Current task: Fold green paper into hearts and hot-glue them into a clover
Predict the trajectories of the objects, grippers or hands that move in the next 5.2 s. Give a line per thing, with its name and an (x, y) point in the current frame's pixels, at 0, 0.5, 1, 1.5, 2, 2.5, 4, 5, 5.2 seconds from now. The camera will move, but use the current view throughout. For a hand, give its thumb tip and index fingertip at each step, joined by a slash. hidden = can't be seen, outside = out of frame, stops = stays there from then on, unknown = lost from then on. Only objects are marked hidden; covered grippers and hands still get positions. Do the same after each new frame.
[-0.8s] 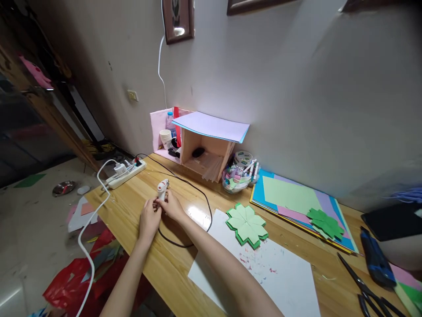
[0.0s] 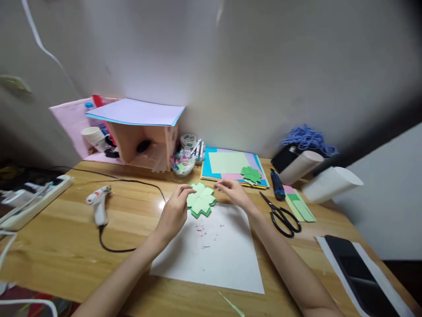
dark green folded paper clover: (251, 174) (252, 173) (255, 171) (218, 185) (210, 196) (208, 201) (213, 198) stops
left hand: (184, 199)/(196, 192) (208, 193)/(222, 185) (186, 187)/(192, 183) (201, 199)/(203, 198) (203, 200)/(203, 204) (199, 199)/(200, 200) (206, 204)/(205, 213) (204, 207)/(205, 213) (205, 208)/(204, 215)
right hand: (217, 185)/(215, 188) (256, 175)/(261, 174) (261, 171)/(266, 172) (229, 182)/(228, 181) (221, 195)/(222, 195) (220, 200)/(222, 199) (216, 209)/(210, 209) (215, 210)/(210, 210) (214, 212)/(209, 212)

